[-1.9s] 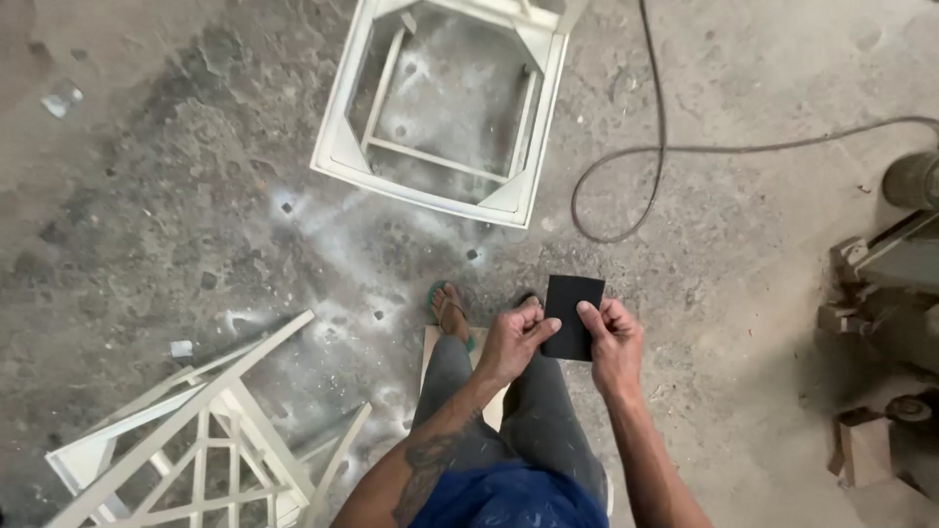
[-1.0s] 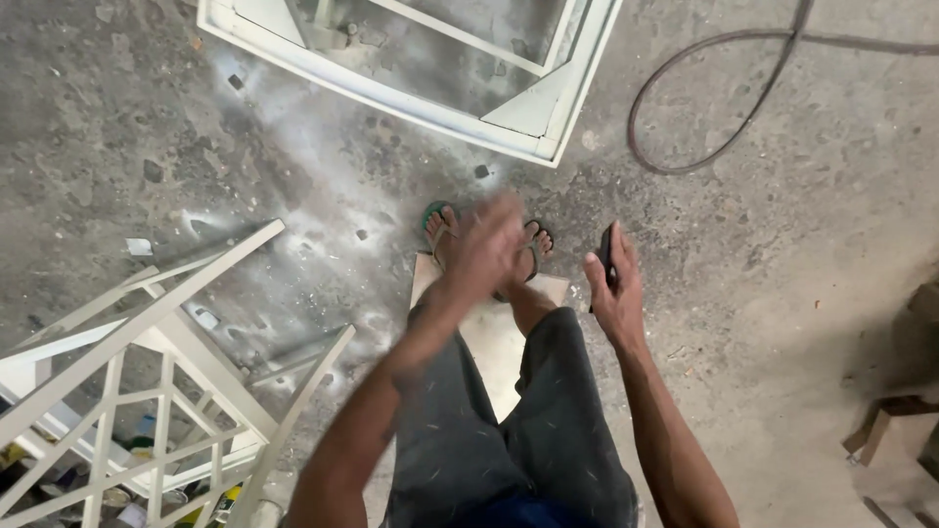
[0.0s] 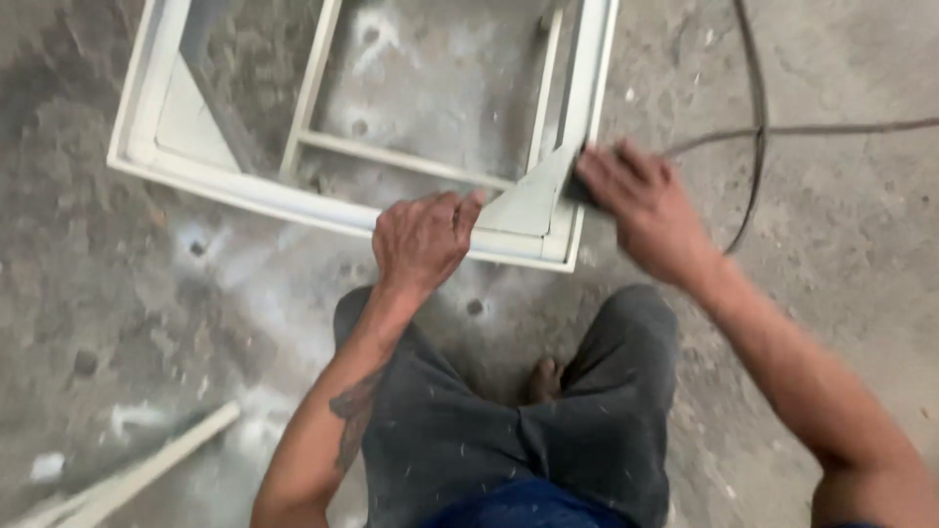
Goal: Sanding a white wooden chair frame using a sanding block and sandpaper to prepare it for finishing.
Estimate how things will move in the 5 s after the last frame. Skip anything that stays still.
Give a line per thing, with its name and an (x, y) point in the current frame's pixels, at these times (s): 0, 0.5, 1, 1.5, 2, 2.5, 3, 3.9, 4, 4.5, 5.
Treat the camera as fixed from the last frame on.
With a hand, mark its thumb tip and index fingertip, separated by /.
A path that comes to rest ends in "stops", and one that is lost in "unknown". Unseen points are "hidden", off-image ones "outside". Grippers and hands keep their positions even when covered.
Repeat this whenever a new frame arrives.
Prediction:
white wooden chair frame: (374, 95) (404, 88) (411, 43) (409, 67) (425, 120) (446, 127) (501, 178) (516, 150) (514, 159) (511, 209) (527, 222)
black sandpaper with tan backing: (587, 183) (590, 157) (605, 40) (591, 108) (601, 180) (651, 157) (717, 141) (730, 108) (736, 113) (718, 177) (731, 183)
left hand: (482, 197)/(450, 229) (483, 201)/(445, 224) (483, 219)/(380, 252) (387, 262)/(298, 252) (375, 311)/(306, 295) (439, 327)/(433, 314) (397, 401)/(428, 369) (338, 210)/(308, 187) (344, 226)/(314, 207) (343, 303)/(321, 296) (475, 257)/(467, 201)
right hand: (620, 204)/(578, 165) (624, 158)/(575, 145) (602, 21)/(574, 26) (539, 116)/(556, 96) (554, 186)/(573, 164) (616, 159)/(600, 154) (681, 161)/(653, 149) (693, 129)/(661, 118) (701, 143)/(670, 122) (685, 206)/(666, 175) (729, 201)/(681, 164)

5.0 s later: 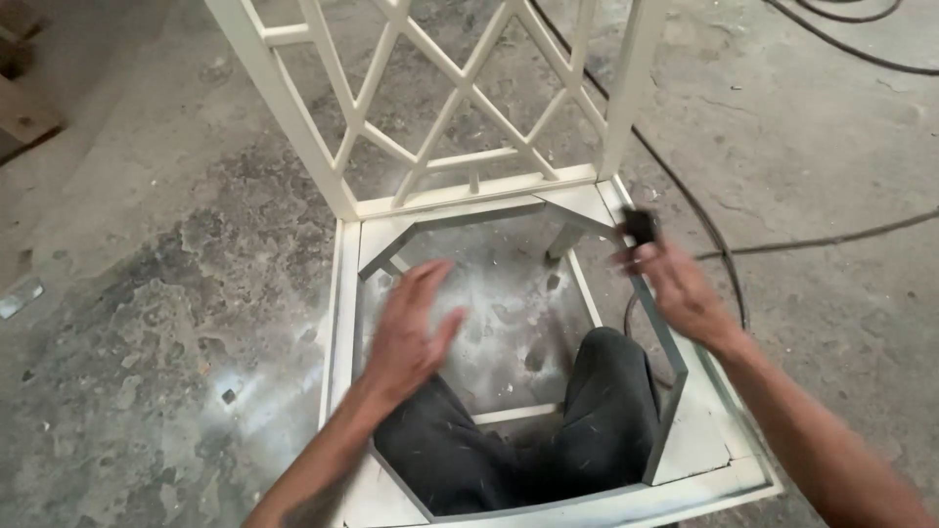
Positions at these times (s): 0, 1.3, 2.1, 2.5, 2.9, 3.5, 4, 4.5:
white wooden chair frame: (499, 279) (489, 266) (484, 273) (486, 268) (487, 269) (490, 267) (493, 256) (491, 225)
black sandpaper with tan backing: (640, 232) (575, 68) (572, 70) (586, 38) (573, 58) (561, 49) (575, 82) (553, 32)
left hand: (462, 312)/(452, 265) (360, 211)/(326, 202) (363, 212)/(325, 204) (362, 212)/(327, 203) (362, 211)/(324, 202) (361, 211)/(326, 203) (359, 212)/(325, 199) (365, 217)/(331, 204)
right hand: (638, 239)/(605, 231) (552, 84)/(581, 62) (553, 78)/(561, 74) (549, 23)/(575, 31) (545, 73)/(572, 60) (531, 62)/(543, 52) (542, 106)/(571, 95) (524, 48)/(569, 34)

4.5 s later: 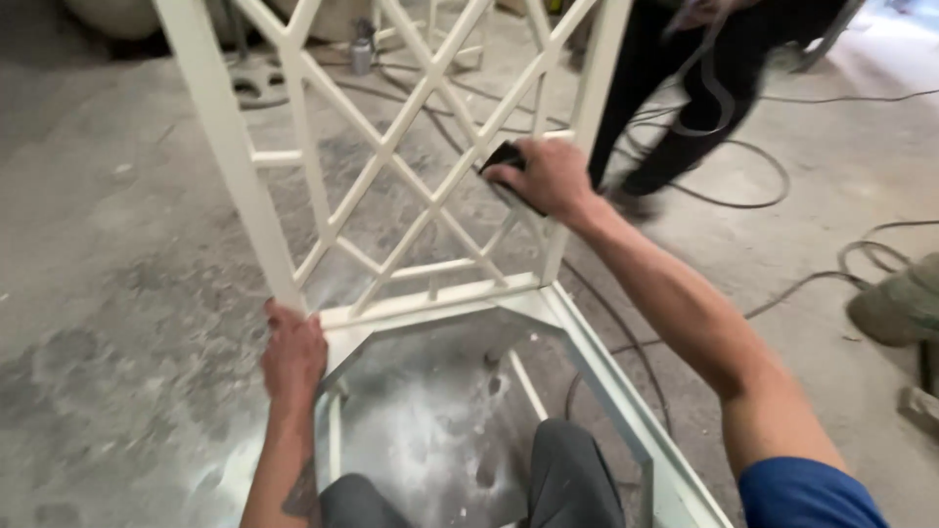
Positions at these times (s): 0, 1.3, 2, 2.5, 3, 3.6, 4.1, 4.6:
white wooden chair frame: (440, 323) (456, 352) stops
black sandpaper with tan backing: (506, 161) (483, 340) (480, 302) (460, 289) (507, 274) (597, 289) (501, 238) (482, 254)
left hand: (315, 321)/(275, 307) (472, 310)/(444, 282) (485, 277)/(465, 259) (433, 271)/(428, 270) (483, 231)/(471, 204) (567, 212)/(509, 185) (518, 239)/(510, 214) (465, 241)/(473, 215)
right hand: (485, 172)/(517, 164) (481, 325)/(461, 315) (476, 284)/(468, 277) (444, 319)/(475, 276) (502, 293)/(502, 279) (586, 290)/(588, 284) (490, 249)/(495, 228) (457, 278)/(500, 217)

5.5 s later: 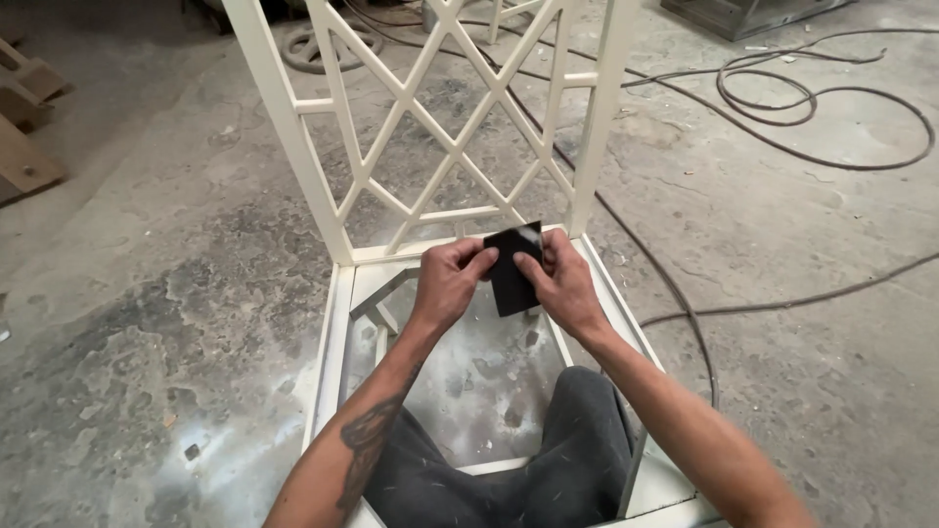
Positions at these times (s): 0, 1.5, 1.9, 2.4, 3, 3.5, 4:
white wooden chair frame: (467, 293) (468, 263) (462, 263) (461, 260) (461, 266) (462, 259) (457, 272)
black sandpaper with tan backing: (515, 267) (574, 106) (575, 89) (576, 92) (571, 99) (573, 114) (574, 98)
left hand: (497, 252)/(499, 251) (397, 270)/(391, 239) stops
right hand: (514, 258)/(527, 256) (546, 121)/(602, 82) (551, 103)/(601, 67) (557, 102)/(601, 66) (552, 110)/(603, 74) (555, 129)/(599, 91) (556, 109)/(601, 73)

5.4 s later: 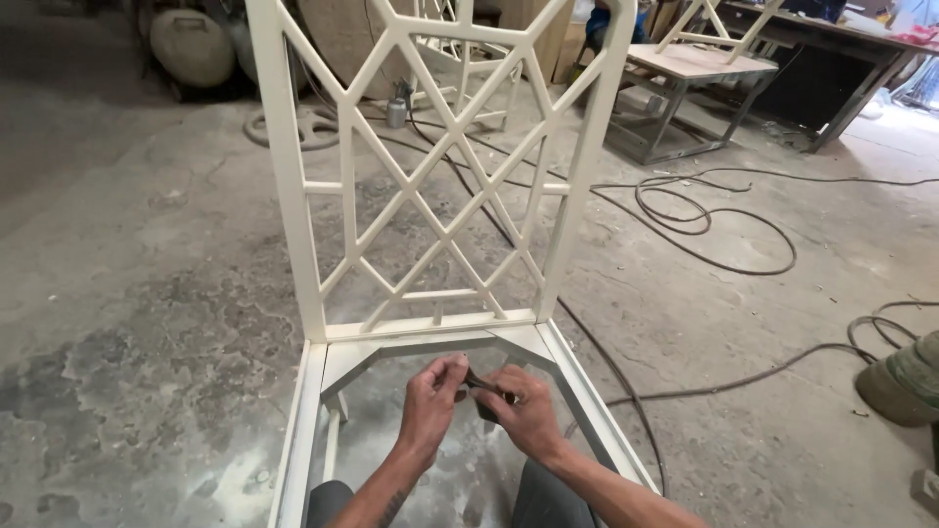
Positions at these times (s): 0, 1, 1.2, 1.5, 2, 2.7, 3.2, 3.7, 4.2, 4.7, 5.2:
black sandpaper with tan backing: (487, 393) (475, 401) (476, 402) (471, 418) (490, 409) (494, 409) (495, 393) (491, 396) (435, 387) (412, 345) (420, 341)
tan-backed sandpaper half sheet: hidden hidden hidden hidden hidden hidden hidden hidden (533, 380) (556, 348) (590, 374)
left hand: (463, 360)/(473, 359) (466, 376)/(473, 382) (469, 377)/(475, 383) (469, 379)/(478, 384) (466, 357)/(492, 388) (469, 357)/(458, 405) (472, 359)/(464, 404) (461, 357)/(465, 403) (418, 352)/(424, 394) (416, 350)/(421, 349) (408, 344)/(407, 340)
right hand: (474, 392)/(475, 392) (478, 386)/(472, 385) (478, 383)/(472, 382) (479, 386)/(475, 385) (496, 373)/(484, 366) (510, 366)/(522, 396) (510, 367)/(510, 398) (507, 366)/(504, 393) (534, 352)/(530, 371) (554, 346)/(560, 346) (596, 356)/(599, 366)

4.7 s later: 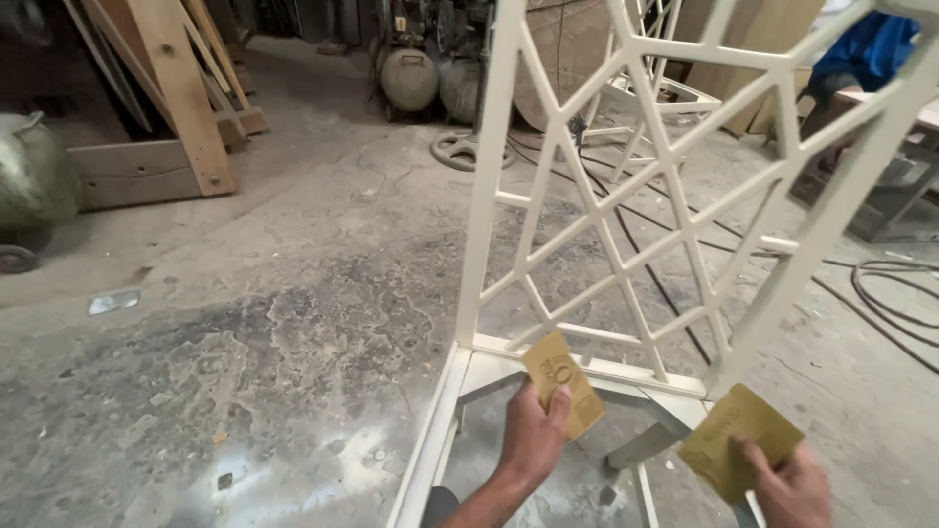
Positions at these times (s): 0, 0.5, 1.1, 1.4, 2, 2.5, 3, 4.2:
black sandpaper with tan backing: (562, 381) (570, 380) (575, 415) (579, 414) (568, 400) (554, 384) (553, 364) (567, 405)
tan-backed sandpaper half sheet: (739, 441) (782, 493) (787, 525) (790, 501) outside outside outside outside
left hand: (566, 388)/(569, 389) (557, 379)/(555, 375) (552, 409)/(581, 385) (559, 408)/(586, 385) (551, 388)/(561, 374) (538, 365)/(545, 363) (536, 360)/(539, 345) (545, 383)/(574, 389)
right hand: (737, 438)/(742, 440) (795, 470)/(796, 485) (814, 505)/(810, 492) (808, 479)/(819, 448) outside/(700, 516) outside outside (569, 361)/(570, 399)

